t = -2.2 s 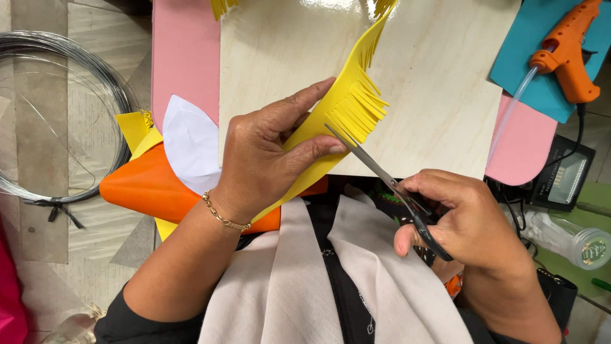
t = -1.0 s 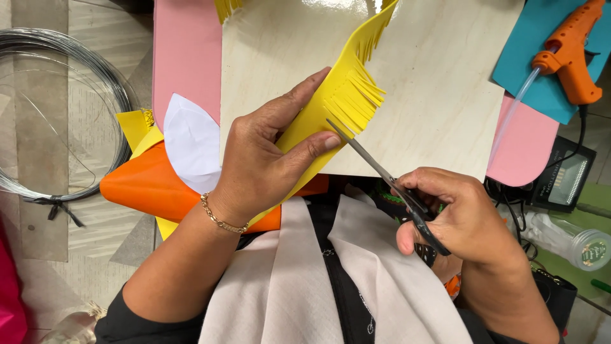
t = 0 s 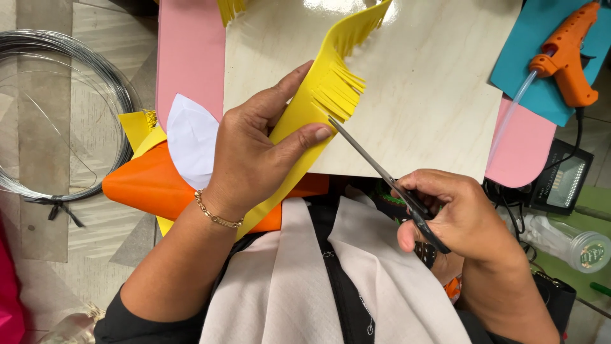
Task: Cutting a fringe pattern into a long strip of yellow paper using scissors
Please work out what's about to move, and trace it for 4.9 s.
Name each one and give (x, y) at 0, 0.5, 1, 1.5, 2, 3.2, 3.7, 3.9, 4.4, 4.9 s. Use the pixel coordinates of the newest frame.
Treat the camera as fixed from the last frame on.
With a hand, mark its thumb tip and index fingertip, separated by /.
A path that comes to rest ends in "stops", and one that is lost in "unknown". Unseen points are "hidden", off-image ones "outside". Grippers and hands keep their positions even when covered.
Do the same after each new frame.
long yellow fringed strip: (323, 80) (335, 86) (338, 93) (335, 89) (343, 92) (352, 97) (337, 87) (333, 89) (332, 94) (324, 96)
black-handled scissors: (393, 182) (393, 184) (395, 185) (393, 185) (391, 184) (389, 185) (385, 184) (382, 187) (380, 190) (377, 190)
left hand: (327, 127)/(310, 67) (335, 135)/(319, 73) (340, 140)/(329, 76) (336, 140)/(314, 74) (343, 148)/(324, 80) (327, 139)/(327, 95) (318, 128)/(313, 84) (316, 134)/(309, 89) (317, 141)/(310, 94) (311, 142)/(306, 99)
right hand: (389, 238)/(399, 201) (387, 243)/(399, 200) (386, 230)/(400, 204) (388, 242)/(397, 197) (381, 236)/(395, 201) (383, 239)/(387, 196) (379, 239)/(384, 198) (384, 242)/(381, 201) (372, 241)/(379, 203) (367, 231)/(380, 207)

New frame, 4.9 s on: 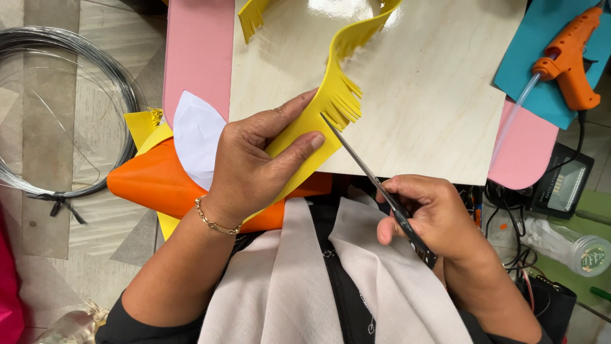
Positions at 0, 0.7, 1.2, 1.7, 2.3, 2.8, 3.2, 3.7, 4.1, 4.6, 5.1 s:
long yellow fringed strip: (332, 92) (323, 86) (337, 92) (331, 84) (342, 95) (337, 96) (311, 92) (311, 94) (315, 95) (322, 100) (333, 104)
black-handled scissors: (381, 188) (380, 188) (380, 188) (384, 188) (382, 189) (384, 188) (395, 192) (389, 197) (381, 196) (375, 196) (373, 195)
left hand: (319, 138)/(314, 95) (316, 132)/(300, 82) (329, 140)/(321, 90) (323, 130)/(306, 83) (337, 147)/(325, 95) (335, 144)/(320, 92) (306, 131)/(301, 106) (305, 126)/(307, 121) (297, 129)/(300, 101) (305, 137)/(303, 103) (311, 144)/(311, 111)
right hand: (371, 229)/(384, 205) (379, 244)/(380, 202) (375, 239)/(381, 198) (377, 238)/(386, 204) (386, 246)/(383, 203) (375, 239)/(389, 207) (399, 244)/(400, 200) (396, 247)/(396, 206) (389, 245)/(384, 210) (381, 249)/(382, 207) (373, 245)/(373, 210)

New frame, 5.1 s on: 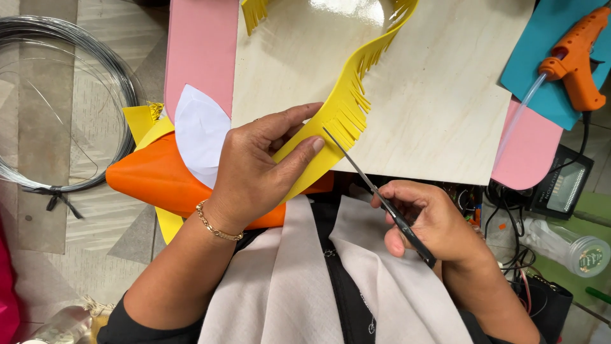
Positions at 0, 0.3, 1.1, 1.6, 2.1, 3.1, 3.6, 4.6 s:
long yellow fringed strip: (342, 101) (335, 99) (336, 104) (328, 108) (320, 100) (301, 81) (322, 80) (328, 81)
black-handled scissors: (377, 194) (376, 193) (368, 198) (349, 201) (387, 194) (364, 191) (356, 176) (355, 175)
left hand: (318, 142)/(319, 108) (315, 138)/(313, 103) (311, 147)/(311, 116) (297, 144)/(296, 125) (287, 131)/(287, 122) (286, 113)/(280, 96) (309, 122)/(302, 108) (313, 124)/(304, 99)
right hand: (376, 244)/(377, 209) (376, 250)/(380, 208) (357, 253)/(373, 217) (338, 235)/(344, 200) (371, 239)/(380, 194) (371, 233)/(363, 193) (366, 220)/(353, 184) (358, 212)/(356, 184)

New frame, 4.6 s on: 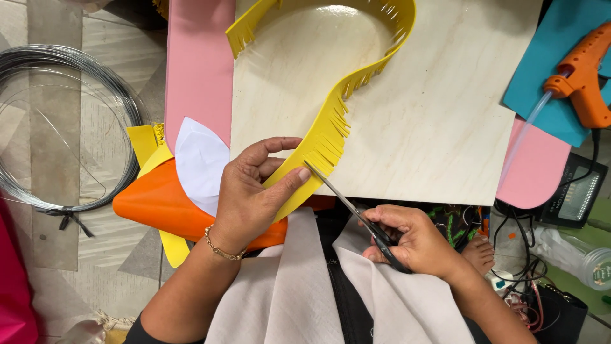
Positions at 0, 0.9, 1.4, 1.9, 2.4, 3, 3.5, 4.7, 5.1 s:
long yellow fringed strip: (327, 128) (314, 129) (319, 133) (327, 139) (327, 136) (333, 137) (326, 135) (329, 136) (320, 131)
black-handled scissors: (357, 213) (362, 216) (360, 222) (360, 224) (362, 223) (368, 225) (369, 221) stops
left hand: (311, 173)/(302, 145) (300, 169)/(290, 145) (306, 177)/(298, 151) (314, 183)/(303, 156) (316, 181)/(305, 153) (323, 182)/(309, 151) (318, 187)/(309, 152) (319, 184)/(311, 150) (312, 174)/(299, 145)
right hand: (361, 253)/(358, 221) (366, 263)/(365, 228) (368, 277)/(358, 232) (357, 275)/(357, 234) (357, 268)/(362, 234) (366, 276)/(367, 235) (365, 268)/(371, 232) (364, 268)/(368, 234) (371, 276)/(372, 230)

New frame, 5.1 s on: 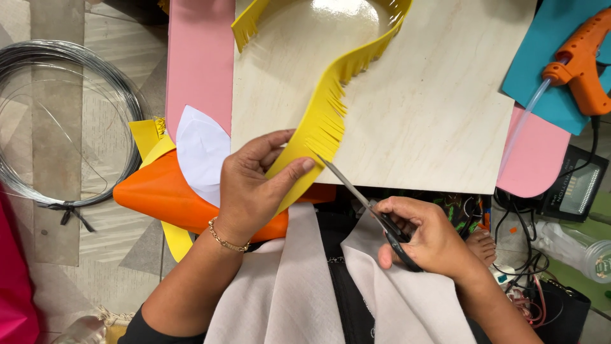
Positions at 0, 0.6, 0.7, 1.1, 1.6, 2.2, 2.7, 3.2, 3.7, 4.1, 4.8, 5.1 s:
long yellow fringed strip: (321, 117) (333, 121) (333, 121) (325, 117) (318, 114) (336, 119) (333, 117) (339, 120) (337, 118) (336, 116) (332, 114) (338, 117)
left hand: (313, 160)/(300, 132) (325, 168)/(312, 138) (323, 167)/(312, 137) (319, 164)/(307, 134) (312, 161)/(298, 129) (327, 171)/(317, 137) (327, 170)/(316, 138) (331, 176)/(319, 140) (330, 176)/(321, 138) (326, 173)/(317, 137) (322, 168)/(310, 138) (326, 172)/(316, 142)

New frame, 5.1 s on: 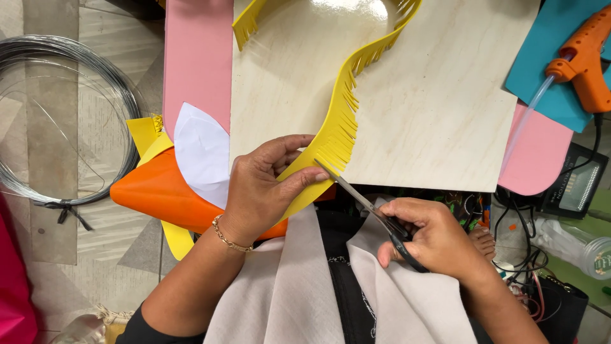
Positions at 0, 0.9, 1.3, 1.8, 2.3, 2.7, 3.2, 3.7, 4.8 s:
long yellow fringed strip: (339, 115) (339, 113) (330, 105) (337, 107) (334, 107) (336, 109) (340, 109) stops
left hand: (327, 171)/(316, 140) (328, 172)/(316, 138) (320, 164)/(310, 122) (329, 166)/(318, 125) (328, 168)/(316, 126) (334, 170)/(319, 124) (335, 169)/(319, 125) (337, 175)/(325, 131) (334, 172)/(320, 132)

